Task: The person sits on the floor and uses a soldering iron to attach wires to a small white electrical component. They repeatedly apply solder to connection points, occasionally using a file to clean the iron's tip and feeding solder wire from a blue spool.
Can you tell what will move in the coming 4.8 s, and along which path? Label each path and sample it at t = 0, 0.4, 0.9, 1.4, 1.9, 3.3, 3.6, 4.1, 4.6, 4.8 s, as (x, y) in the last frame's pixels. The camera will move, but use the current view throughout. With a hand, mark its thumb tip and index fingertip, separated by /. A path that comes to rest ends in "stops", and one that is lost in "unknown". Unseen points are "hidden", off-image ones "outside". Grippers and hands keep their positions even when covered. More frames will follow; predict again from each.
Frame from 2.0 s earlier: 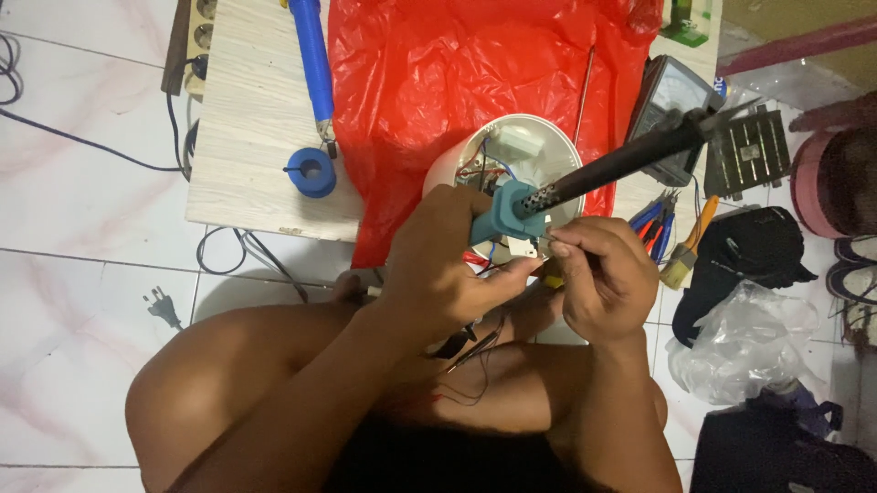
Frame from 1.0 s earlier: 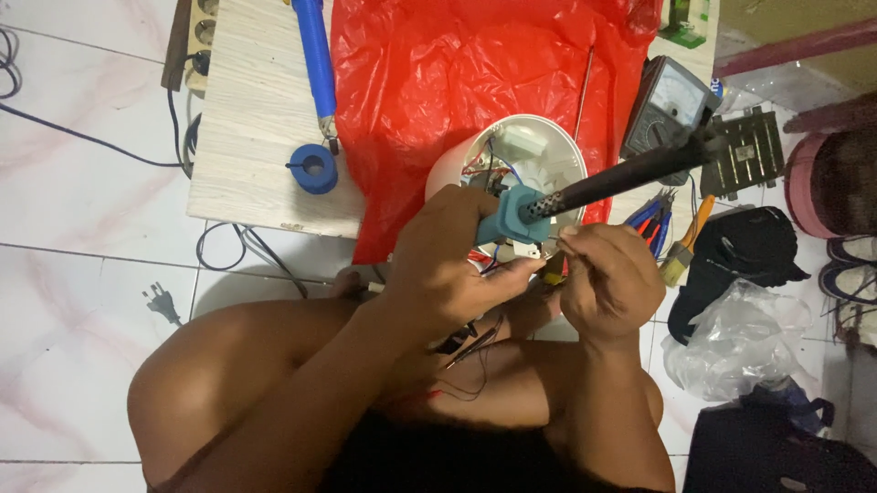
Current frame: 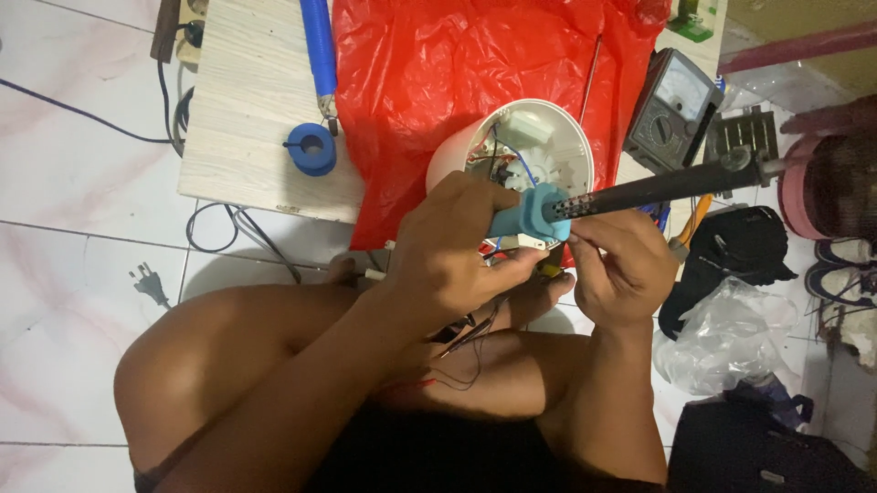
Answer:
light blue soldering iron: (547, 212) (543, 220) (525, 183) (532, 205) (527, 214) (518, 217) (522, 217) (520, 219) (523, 223) (518, 214)
left hand: (538, 235)/(513, 199) (536, 237)/(511, 202) (533, 235)/(500, 217) (529, 244)/(505, 205) (527, 245)/(514, 208) (528, 253)/(503, 219) (530, 250)/(509, 215) (520, 242)/(508, 210) (522, 248)/(515, 206) (533, 253)/(508, 216)
right hand: (573, 226)/(572, 225) (577, 231)/(568, 237) (625, 230)/(634, 229) (571, 223)/(569, 222) (570, 229)/(569, 226) (576, 235)/(578, 229) (564, 234)/(564, 228) (564, 229)/(561, 230) (605, 217)/(613, 213) (643, 192)/(650, 198)

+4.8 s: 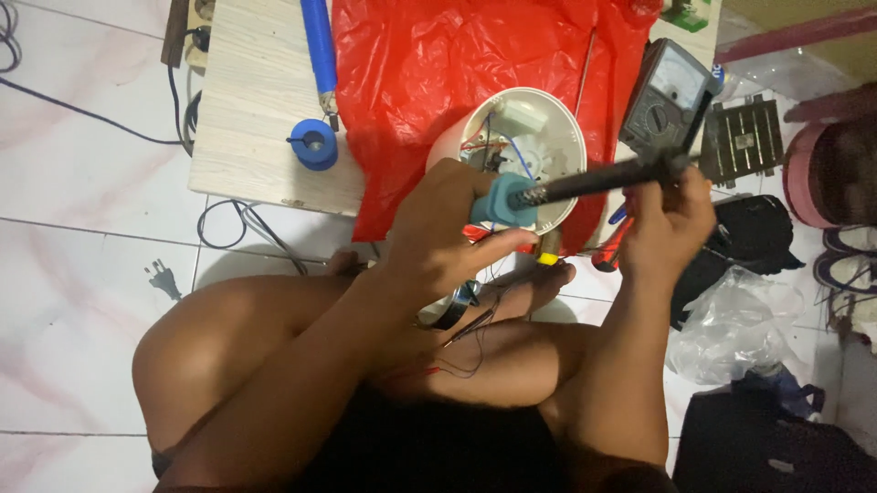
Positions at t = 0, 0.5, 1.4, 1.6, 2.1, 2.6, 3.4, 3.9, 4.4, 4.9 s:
light blue soldering iron: (514, 200) (507, 191) (647, 249) (762, 268) (831, 257) (695, 293) (796, 268) (718, 313) (707, 316) (703, 313)
blue solder spool: (314, 144) (314, 144) (314, 144) (327, 134) (357, 111) (607, 338) (500, 254) (491, 264) stops
small thin metal file: hidden (587, 164) (628, 192) (641, 200) (641, 200) (641, 200) (641, 200) (641, 200) hidden hidden
left hand: (530, 238)/(504, 203) (535, 249)/(488, 195) (642, 368)/(590, 296) (446, 202)/(473, 166) (379, 122)/(358, 91) (619, 347)/(620, 295) (538, 235)/(502, 180) (526, 241)/(506, 199) (517, 226)/(505, 204) (521, 225)/(505, 203)
right hand: (641, 178)/(647, 184) (591, 175)/(598, 170) (622, 284)/(622, 261) (726, 298)/(745, 295) (813, 297)/(822, 277) (613, 329)/(681, 334) (801, 321)/(826, 290) (765, 337)/(759, 322) (754, 342)/(746, 329) (749, 339)/(745, 323)

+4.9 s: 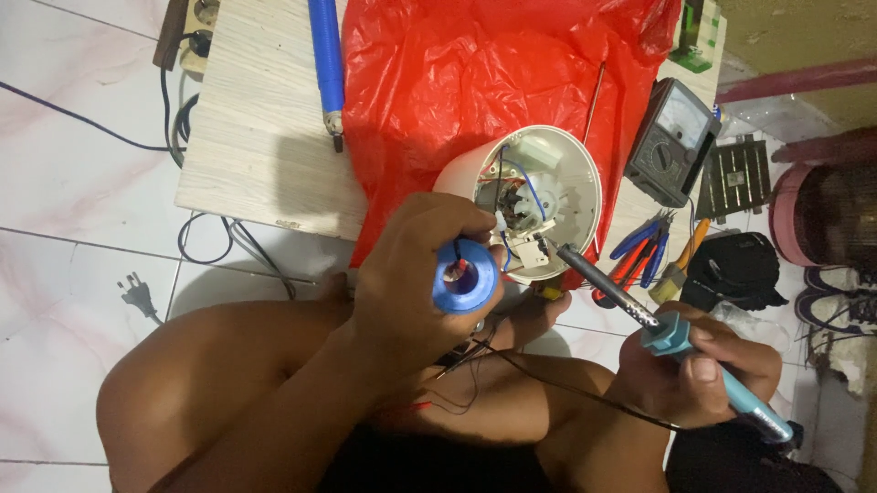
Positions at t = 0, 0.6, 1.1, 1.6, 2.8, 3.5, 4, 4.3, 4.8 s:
left hand: (497, 241)/(482, 220) (501, 241)/(484, 223) (516, 250)/(484, 219) (500, 240)/(486, 219) (544, 285)/(488, 224) (518, 260)/(489, 222) (540, 295)/(492, 224) (538, 292)/(494, 225) (527, 289)/(477, 219)

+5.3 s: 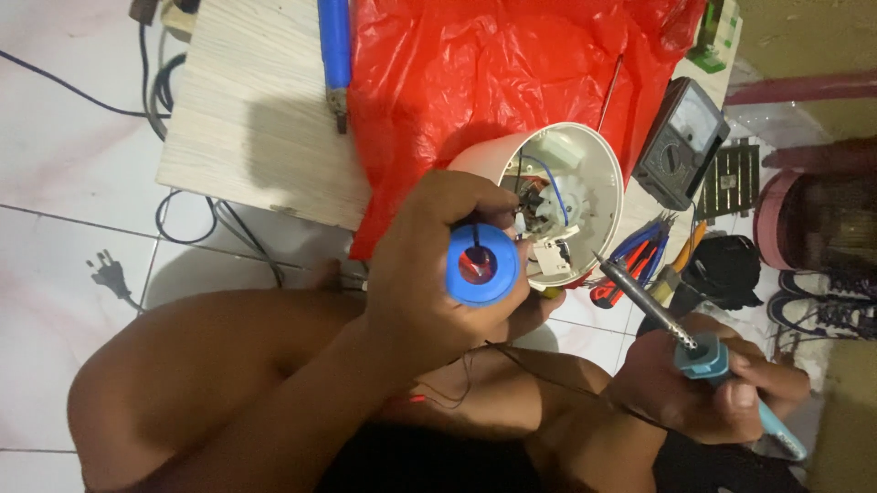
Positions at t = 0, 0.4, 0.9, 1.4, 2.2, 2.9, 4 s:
light blue soldering iron: (700, 356) (695, 350) (686, 341) (684, 338) (682, 335) (679, 333) (692, 335)
blue solder spool: (481, 264) (486, 280) (498, 285) (501, 286) (507, 285) (511, 285) (503, 280)
left hand: (537, 268)/(503, 207) (523, 264)/(516, 225) (527, 257)/(525, 223) (527, 258)/(526, 224) (533, 258)/(534, 225) (541, 267)/(539, 231) (522, 251)/(530, 223)
right hand: (742, 392)/(733, 377) (728, 365)/(722, 372) (735, 345)/(705, 346) (735, 359)/(712, 355) (729, 357)/(711, 348) (695, 362)/(705, 348) (712, 363)/(716, 351)

